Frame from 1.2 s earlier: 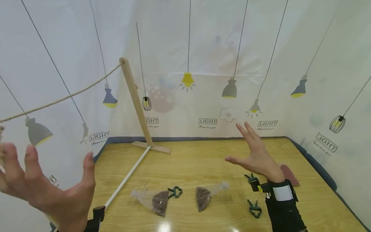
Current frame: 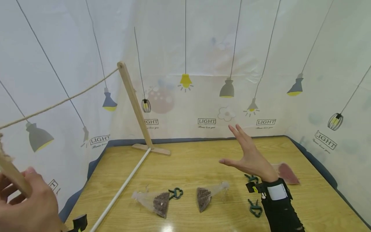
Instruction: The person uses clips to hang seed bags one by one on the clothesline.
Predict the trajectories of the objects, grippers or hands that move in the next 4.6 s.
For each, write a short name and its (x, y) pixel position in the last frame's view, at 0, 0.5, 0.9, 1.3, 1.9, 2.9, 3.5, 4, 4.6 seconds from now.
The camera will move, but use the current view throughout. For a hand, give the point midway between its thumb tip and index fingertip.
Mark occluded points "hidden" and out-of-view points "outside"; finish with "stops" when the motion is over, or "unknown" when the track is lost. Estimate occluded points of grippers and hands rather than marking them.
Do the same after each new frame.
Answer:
wooden clothesline rack: (125, 184) (124, 185) (123, 187) (124, 188) (131, 189) (143, 187) (154, 184) (156, 182) (157, 183)
left hand: (24, 166) (39, 160) (40, 158) (37, 162) (42, 156) (60, 146) (75, 139) (81, 136) (83, 135)

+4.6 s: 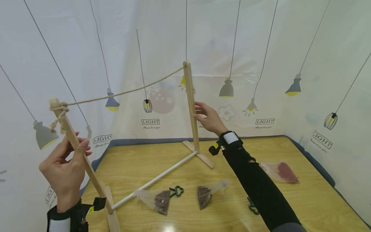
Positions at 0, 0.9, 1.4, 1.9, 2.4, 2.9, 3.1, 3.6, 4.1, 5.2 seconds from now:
wooden clothesline rack: (158, 178) (160, 177) (167, 173) (177, 168) (186, 164) (193, 161) (196, 159) (202, 157) stops
left hand: (88, 133) (93, 130) (103, 124) (119, 115) (136, 108) (146, 103) (150, 101) (159, 98) stops
right hand: (193, 109) (198, 111) (206, 111) (218, 111) (232, 111) (241, 110) (244, 110) (251, 108) (250, 109) (252, 127)

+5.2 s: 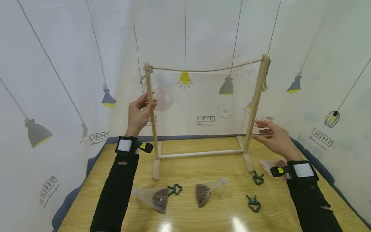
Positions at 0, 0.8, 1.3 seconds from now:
right hand: (251, 128) (257, 169) (260, 177)

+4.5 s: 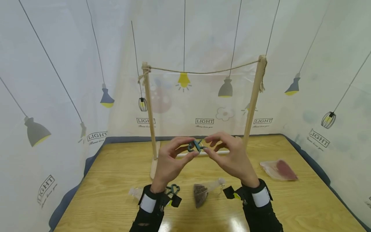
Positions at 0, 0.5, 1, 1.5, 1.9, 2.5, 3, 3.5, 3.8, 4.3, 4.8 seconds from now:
green plastic clip: (196, 146) (195, 141) (198, 142) (204, 138) (215, 134) (224, 131) (224, 131) (224, 131) (225, 132) (223, 128) (219, 113)
small mesh bag of brown seeds: (203, 193) (203, 193) (203, 193) (203, 193) (203, 193) (203, 193) (203, 194) (203, 195) (203, 193) (192, 169) (181, 145)
left hand: (195, 145) (192, 139) (196, 141) (180, 135) (183, 140) (208, 177) (208, 187) (207, 184) (205, 182) (193, 161) (181, 138)
right hand: (205, 144) (203, 136) (203, 137) (209, 136) (220, 133) (230, 129) (230, 129) (231, 128) (232, 128) (230, 125) (225, 109)

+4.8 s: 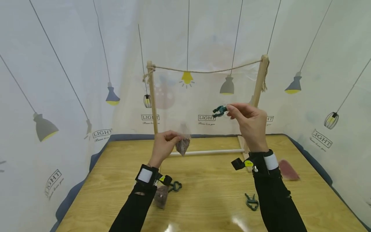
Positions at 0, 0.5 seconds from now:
green plastic clip: (220, 111) (209, 92)
small mesh bag of brown seeds: (183, 142) (177, 121)
left hand: (183, 135) (177, 116)
right hand: (227, 107) (215, 88)

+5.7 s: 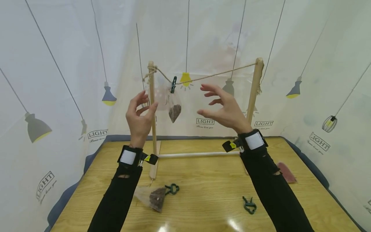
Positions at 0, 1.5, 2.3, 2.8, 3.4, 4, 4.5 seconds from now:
green plastic clip: (249, 206) (249, 206) (249, 206) (249, 205) (239, 198) (231, 169) (224, 151)
right hand: (200, 100) (233, 148) (249, 190) (249, 197) (243, 192) (235, 167) (230, 150)

